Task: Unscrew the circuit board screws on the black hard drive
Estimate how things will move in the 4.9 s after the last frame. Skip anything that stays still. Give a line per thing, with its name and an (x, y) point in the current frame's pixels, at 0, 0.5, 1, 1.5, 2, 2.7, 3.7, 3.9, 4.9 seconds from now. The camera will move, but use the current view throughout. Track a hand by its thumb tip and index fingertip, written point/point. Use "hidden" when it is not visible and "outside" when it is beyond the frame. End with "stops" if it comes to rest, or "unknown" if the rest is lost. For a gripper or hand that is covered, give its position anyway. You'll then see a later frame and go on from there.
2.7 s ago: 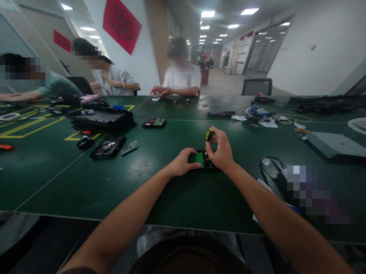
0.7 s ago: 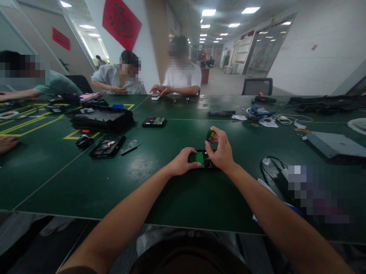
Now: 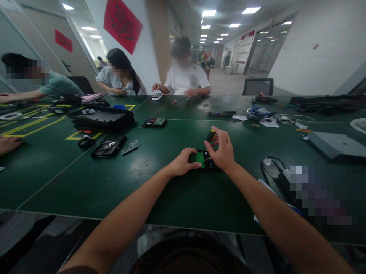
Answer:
black and yellow screwdriver: (210, 135) (210, 134) (209, 135) (209, 135) (210, 136) (210, 135) (252, 135) (248, 149) hidden
left hand: (200, 166)/(198, 152) (200, 165)/(198, 152) (201, 166)/(198, 152) (201, 166)/(198, 152) (201, 165)/(198, 152) (200, 166)/(199, 152) (200, 165)/(198, 152) (200, 165)/(199, 151) (129, 181)/(128, 176)
right hand: (208, 142)/(213, 126) (209, 142)/(212, 126) (208, 143)/(213, 127) (208, 143)/(212, 127) (208, 143)/(212, 127) (207, 143)/(213, 127) (247, 132)/(251, 130) (242, 138)/(243, 137) (238, 142)/(240, 140)

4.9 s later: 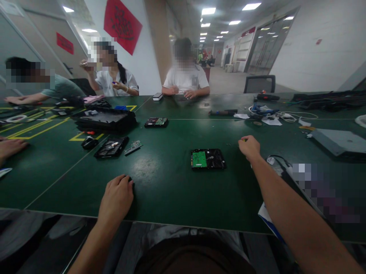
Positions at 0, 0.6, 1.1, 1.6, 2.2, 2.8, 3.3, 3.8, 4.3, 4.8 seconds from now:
black and yellow screwdriver: hidden hidden hidden hidden hidden hidden hidden (249, 130) (227, 131) (227, 132)
left hand: (132, 181)/(131, 176) (138, 173)/(137, 170) (177, 143)/(175, 146) (218, 131)/(216, 138) (204, 133)/(202, 134) (193, 149)/(193, 145) (202, 165)/(200, 150) (202, 166)/(201, 150) (201, 171)/(201, 150) (201, 171)/(200, 151)
right hand: (240, 141)/(242, 139) (240, 141)/(241, 139) (240, 141)/(241, 139) (241, 141)/(242, 139) (227, 141)/(223, 138) (222, 146)/(221, 146) (235, 143)/(234, 143) (248, 131)/(247, 124) (223, 135)/(226, 123) (223, 134)/(229, 121)

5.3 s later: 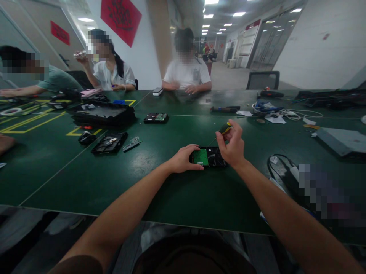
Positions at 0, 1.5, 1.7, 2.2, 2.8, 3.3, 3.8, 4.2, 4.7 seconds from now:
black and yellow screwdriver: (225, 129) (221, 131) (219, 131) stops
right hand: (218, 136)/(230, 120) (215, 137)/(223, 120) (214, 137)/(221, 121) stops

